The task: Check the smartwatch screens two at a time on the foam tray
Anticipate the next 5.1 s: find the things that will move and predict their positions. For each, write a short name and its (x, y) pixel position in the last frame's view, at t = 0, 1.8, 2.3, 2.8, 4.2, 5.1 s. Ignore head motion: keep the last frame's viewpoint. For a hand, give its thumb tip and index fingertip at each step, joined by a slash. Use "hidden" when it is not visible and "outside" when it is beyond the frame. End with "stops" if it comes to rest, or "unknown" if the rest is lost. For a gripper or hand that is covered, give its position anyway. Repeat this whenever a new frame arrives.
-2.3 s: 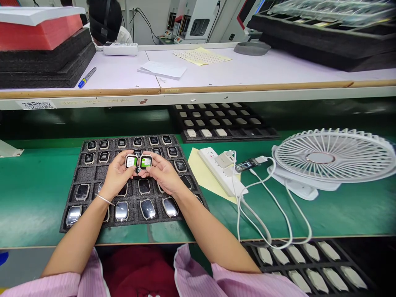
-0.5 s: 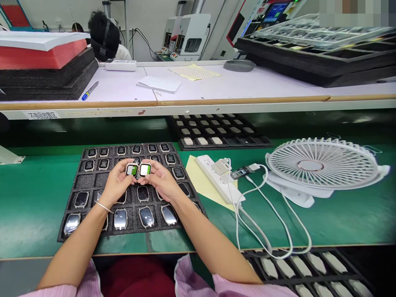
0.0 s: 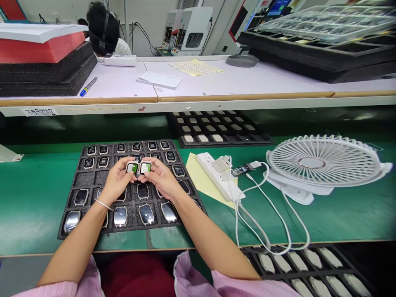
right hand: (142, 173)/(143, 161) (139, 169)/(142, 159) (143, 164)/(144, 161) (143, 176)/(145, 158) (144, 169)/(145, 163) (148, 171)/(143, 161)

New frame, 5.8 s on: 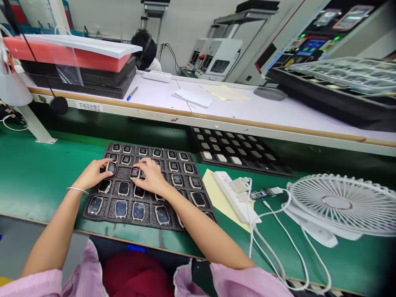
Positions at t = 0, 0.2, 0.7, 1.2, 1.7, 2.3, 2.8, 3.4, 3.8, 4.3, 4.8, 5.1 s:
silver smartwatch: (134, 172) (124, 172) stops
silver smartwatch: (105, 186) (105, 186) (106, 186) (124, 152) (147, 157) (147, 164) stops
silver smartwatch: (124, 188) (124, 188) (124, 188) (121, 187) (173, 155) (162, 164) stops
left hand: (114, 172)/(114, 161) (110, 175)/(110, 162) (109, 184)/(104, 183) (130, 149)/(123, 149) (155, 161)/(149, 154) (153, 167)/(150, 159) stops
right hand: (134, 179)/(133, 167) (123, 178)/(124, 165) (117, 192)/(127, 183) (116, 191)/(122, 181) (168, 152)/(168, 151) (164, 166)/(159, 158) stops

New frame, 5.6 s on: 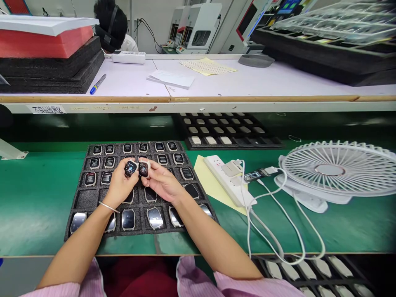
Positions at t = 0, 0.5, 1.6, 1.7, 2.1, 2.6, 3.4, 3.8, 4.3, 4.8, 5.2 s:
silver smartwatch: (144, 169) (146, 165) (148, 167) (148, 168) (148, 167) (150, 167) (151, 168) (149, 167) (149, 163) (192, 288) (162, 189)
left hand: (137, 171)/(134, 160) (139, 169)/(133, 157) (137, 170)/(134, 162) (137, 170)/(134, 162) (138, 170)/(134, 162) (138, 171)/(136, 161) (138, 171)/(136, 163) (138, 170)/(136, 163) (149, 183)/(143, 161) unknown
right hand: (147, 171)/(141, 160) (150, 165)/(143, 156) (147, 168)/(145, 159) (147, 168)/(145, 159) (146, 171)/(145, 159) (146, 172)/(146, 159) (146, 170)/(147, 161) (147, 169)/(146, 160) (146, 172)/(147, 156) outside/(160, 244) (167, 210)/(155, 176)

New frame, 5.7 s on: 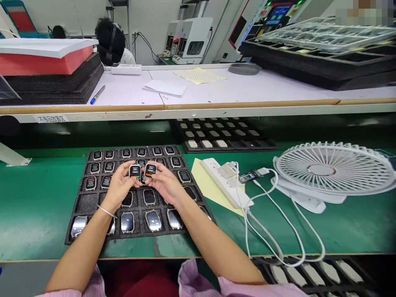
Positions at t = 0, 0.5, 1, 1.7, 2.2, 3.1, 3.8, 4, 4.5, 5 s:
silver smartwatch: (135, 172) (136, 171) (135, 171) (136, 172) (136, 172) (136, 172) (138, 174) (138, 174) (136, 172) (126, 95)
silver smartwatch: (150, 170) (151, 169) (151, 171) (150, 171) (149, 171) (148, 171) (152, 174) (151, 173) (149, 172) (154, 93)
left hand: (139, 177)/(135, 162) (140, 177)/(135, 162) (139, 177)/(135, 162) (142, 179)/(136, 162) (142, 181)/(136, 162) (141, 178)/(136, 163) (138, 178)/(138, 165) (137, 179)/(138, 165) (136, 178)/(137, 162) (131, 112)/(124, 67)
right hand: (151, 176)/(149, 163) (151, 176)/(149, 161) (150, 177)/(149, 162) (151, 179)/(148, 162) (150, 180)/(147, 162) (147, 179)/(145, 162) (147, 177)/(147, 166) (146, 178)/(147, 166) (148, 174)/(146, 164) (163, 73)/(151, 70)

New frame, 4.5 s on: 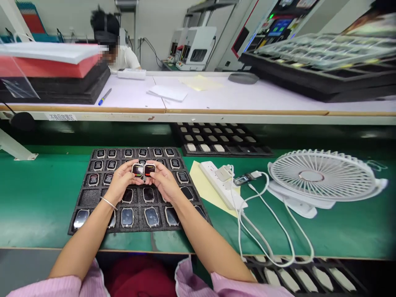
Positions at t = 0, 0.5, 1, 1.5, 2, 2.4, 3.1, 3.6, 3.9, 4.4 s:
silver smartwatch: (138, 170) (134, 99) outside outside (139, 126) (139, 164) (142, 167) (140, 171) stops
silver smartwatch: (150, 170) (159, 98) outside outside (163, 128) (155, 165) (155, 167) (153, 171) stops
left hand: (137, 175)/(139, 161) (139, 113)/(134, 75) (160, 25)/outside (163, 21)/outside (151, 138)/(141, 103) (147, 168)/(141, 153) (145, 170)/(143, 155) (142, 174)/(140, 160) (139, 172)/(136, 160) (137, 169)/(137, 161)
right hand: (149, 172)/(147, 163) (167, 82)/(157, 78) (192, 21)/outside (203, 13)/outside (162, 142)/(160, 110) (156, 168)/(152, 155) (154, 171)/(152, 158) (153, 175)/(151, 164) stops

